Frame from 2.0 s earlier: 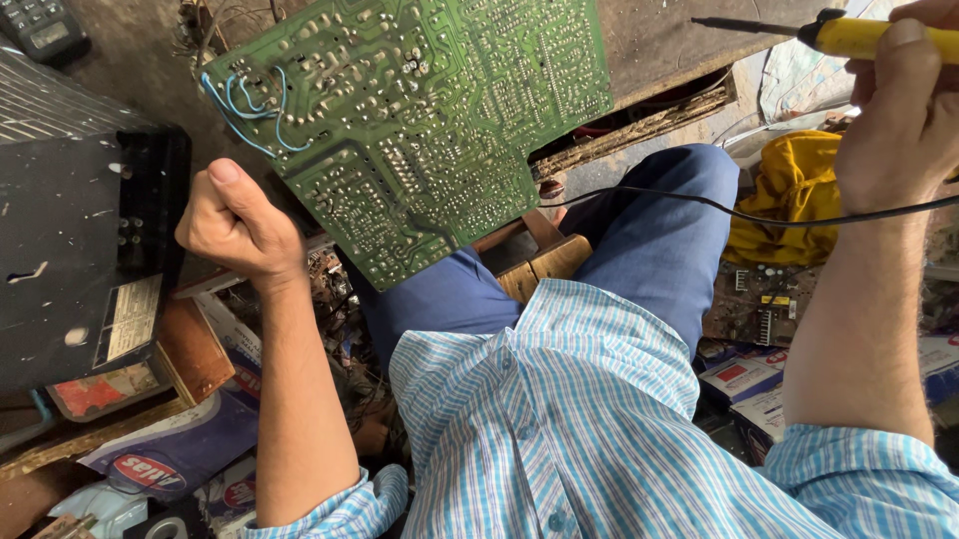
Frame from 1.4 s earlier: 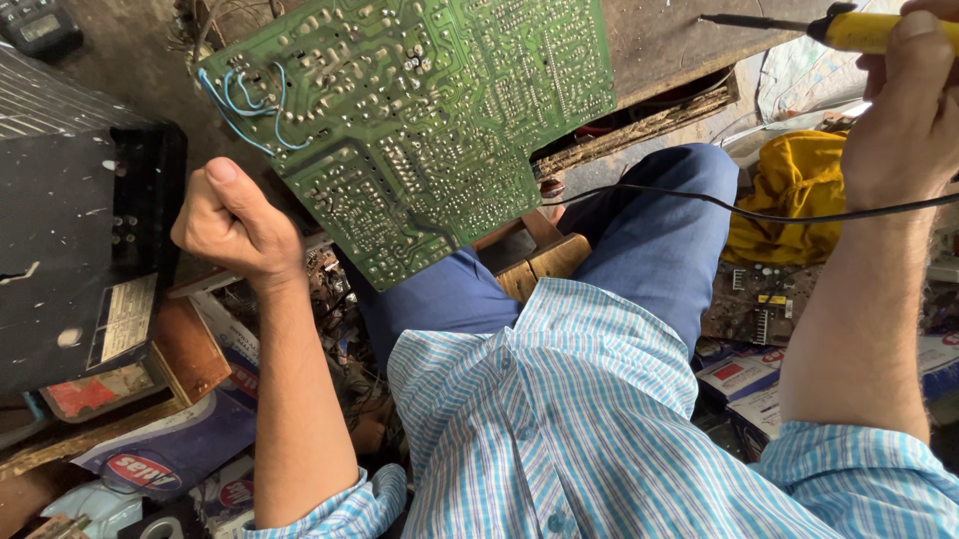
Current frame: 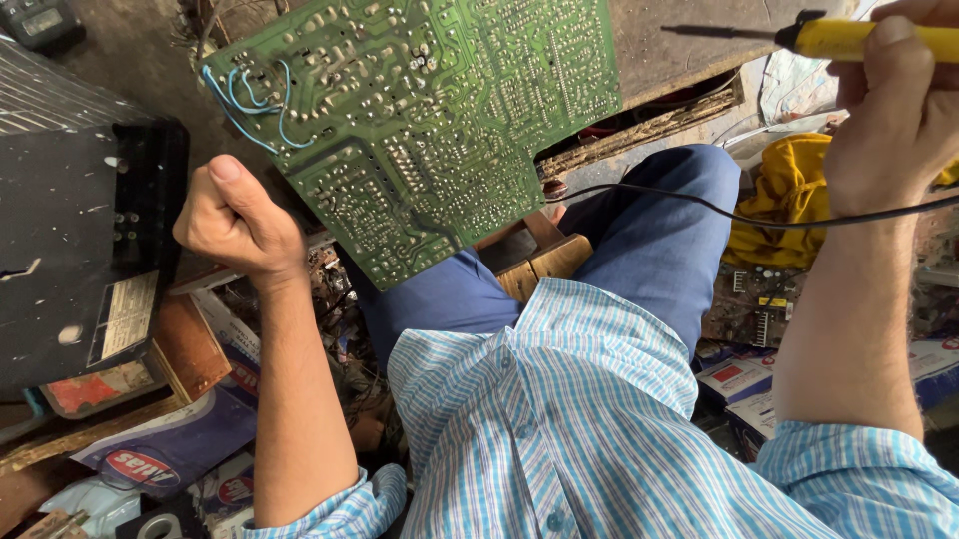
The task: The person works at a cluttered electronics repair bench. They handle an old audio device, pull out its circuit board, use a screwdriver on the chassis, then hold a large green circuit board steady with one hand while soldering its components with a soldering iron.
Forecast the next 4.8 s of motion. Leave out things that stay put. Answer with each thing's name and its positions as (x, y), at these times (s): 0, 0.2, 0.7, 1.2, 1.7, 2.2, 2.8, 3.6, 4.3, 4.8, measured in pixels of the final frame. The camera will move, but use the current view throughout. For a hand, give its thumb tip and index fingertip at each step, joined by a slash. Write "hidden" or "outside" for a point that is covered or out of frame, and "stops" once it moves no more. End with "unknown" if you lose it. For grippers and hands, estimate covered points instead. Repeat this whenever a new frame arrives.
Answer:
yellow-handled soldering iron: (820, 39) (806, 49) (799, 48) outside (868, 3) (689, 94) (645, 95) (621, 89) stops
left hand: (221, 158)/(248, 199) (221, 157)/(249, 197) (219, 158)/(250, 197) (221, 159)/(248, 199) (223, 155)/(254, 193) (234, 143)/(257, 190) (232, 144)/(252, 192) (240, 146)/(257, 195) (261, 154)/(244, 161) (291, 159)/(171, 106)
right hand: (893, 55)/(867, 54) (881, 58)/(863, 61) (875, 57)/(856, 54) outside/(888, 8) outside (760, 87)/(712, 111) (708, 91)/(678, 98) (681, 83)/(656, 87) (684, 91)/(657, 100) (686, 89)/(676, 98)

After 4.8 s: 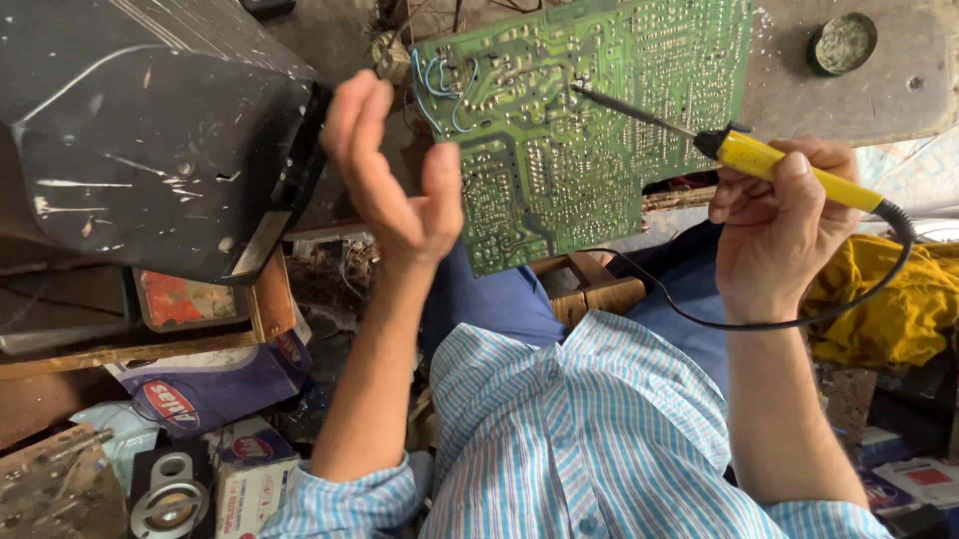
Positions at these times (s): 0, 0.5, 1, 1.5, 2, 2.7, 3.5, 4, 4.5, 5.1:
yellow-handled soldering iron: (737, 151) (752, 147) (737, 152) (719, 179) (721, 182) (725, 177) (726, 169) (761, 166) (929, 85) (922, 61)
left hand: (455, 143)/(389, 79) (543, 125)/(498, 52) (541, 124)/(501, 44) (549, 117)/(505, 30) stops
right hand: (802, 159)/(789, 165) (811, 155)/(796, 161) (792, 158)/(778, 164) (759, 190)/(757, 182) (757, 196)/(751, 184) (772, 189)/(755, 175) (779, 179)/(759, 165) (824, 177)/(805, 168) outside outside/(945, 58)

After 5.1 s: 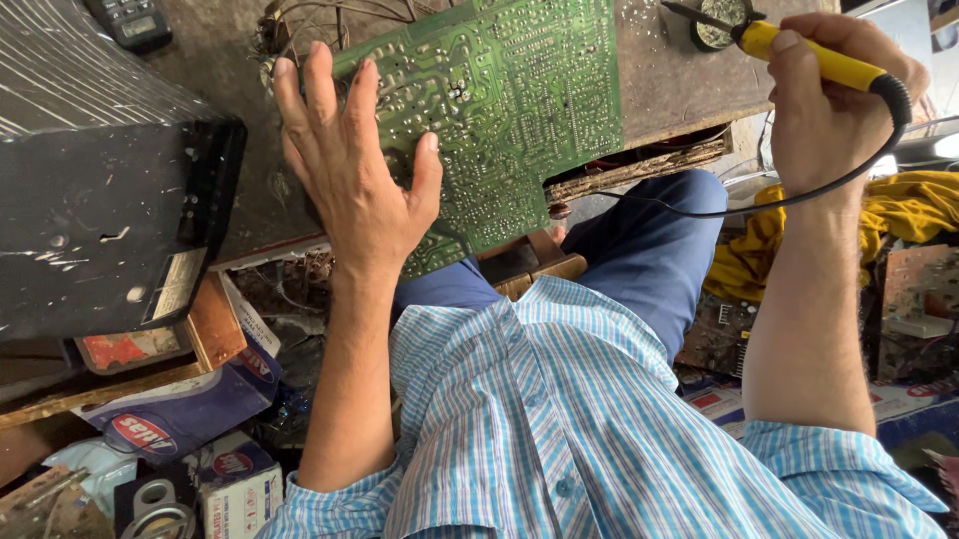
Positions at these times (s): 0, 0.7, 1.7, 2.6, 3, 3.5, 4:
yellow-handled soldering iron: (761, 40) (768, 63) (763, 77) (745, 96) (746, 131) (743, 138) (750, 133)
right hand: (795, 48)/(780, 36) (816, 74)/(798, 54) (812, 84)/(796, 68) (791, 96)/(781, 86) (792, 136)/(781, 126) (787, 142)/(777, 130) (795, 140)/(782, 126)

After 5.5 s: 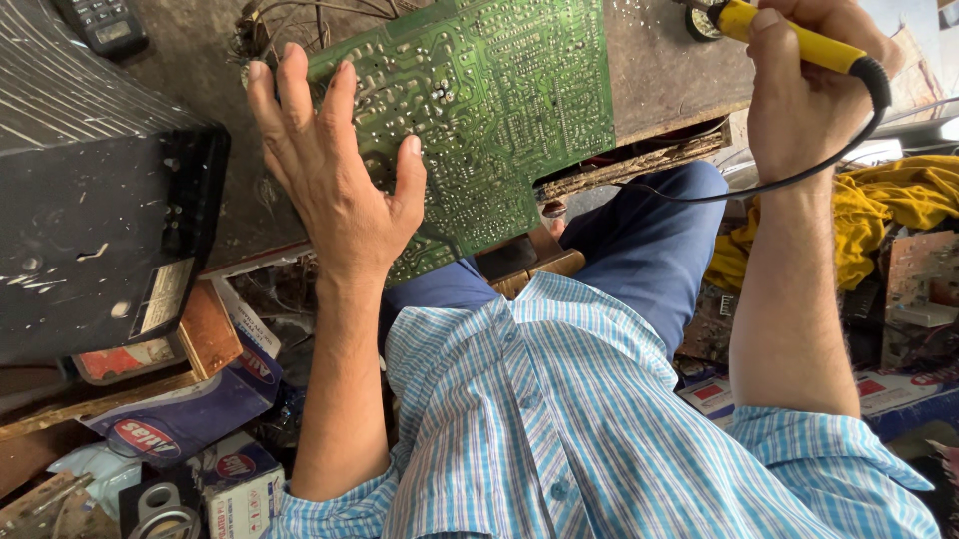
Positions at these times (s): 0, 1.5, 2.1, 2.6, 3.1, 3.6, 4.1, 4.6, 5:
yellow-handled soldering iron: (737, 19) (620, 132) (618, 129) (638, 135) (621, 127) (631, 96) (620, 106) (621, 135) (614, 138)
right hand: (778, 23)/(763, 26) (664, 133)/(646, 126) (660, 130)/(642, 120) (681, 143)/(666, 130) (666, 127)/(646, 117) (674, 83)/(656, 89) (672, 103)/(656, 105) (669, 135)/(652, 135) (659, 142)/(646, 134)

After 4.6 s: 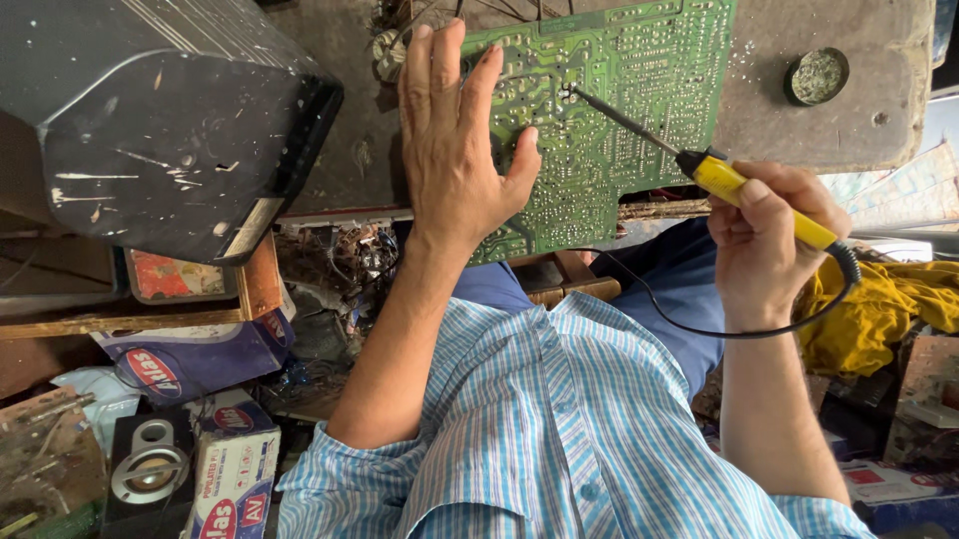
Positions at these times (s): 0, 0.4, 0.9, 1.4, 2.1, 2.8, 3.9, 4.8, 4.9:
yellow-handled soldering iron: (713, 175) (704, 177) (709, 178) (704, 178) (847, 104) (841, 105) (845, 134) (806, 138) (801, 139)
right hand: (761, 184)/(744, 181) (748, 189)/(735, 180) (754, 189)/(740, 178) (749, 188)/(736, 180) (888, 115)/(877, 98) (882, 123)/(868, 103) (888, 147)/(877, 128) (845, 146)/(836, 127) (842, 146)/(835, 128)

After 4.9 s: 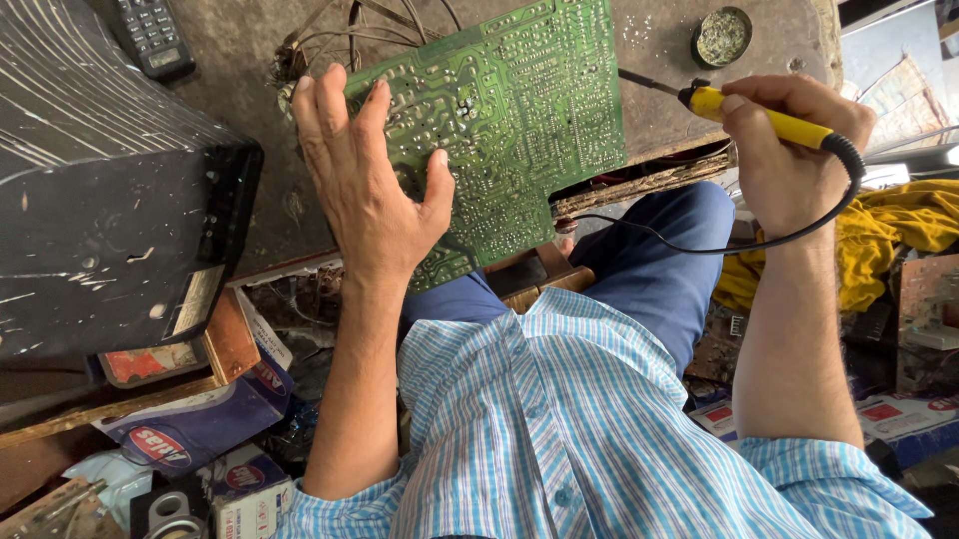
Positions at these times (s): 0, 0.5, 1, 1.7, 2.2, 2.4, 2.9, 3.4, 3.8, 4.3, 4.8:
yellow-handled soldering iron: (707, 102) (748, 122) (633, 165) (640, 170) (592, 200) (589, 201) (614, 196) (625, 172) (623, 184) (620, 180) (624, 172)
right hand: (746, 101)/(736, 85) (787, 130)/(763, 127) (675, 168)/(657, 160) (679, 179)/(664, 170) (610, 215)/(619, 198) (608, 221)/(615, 199) (640, 205)/(639, 192) (660, 173)/(640, 164) (665, 193)/(652, 179) (662, 188)/(646, 173) (664, 176)/(644, 165)

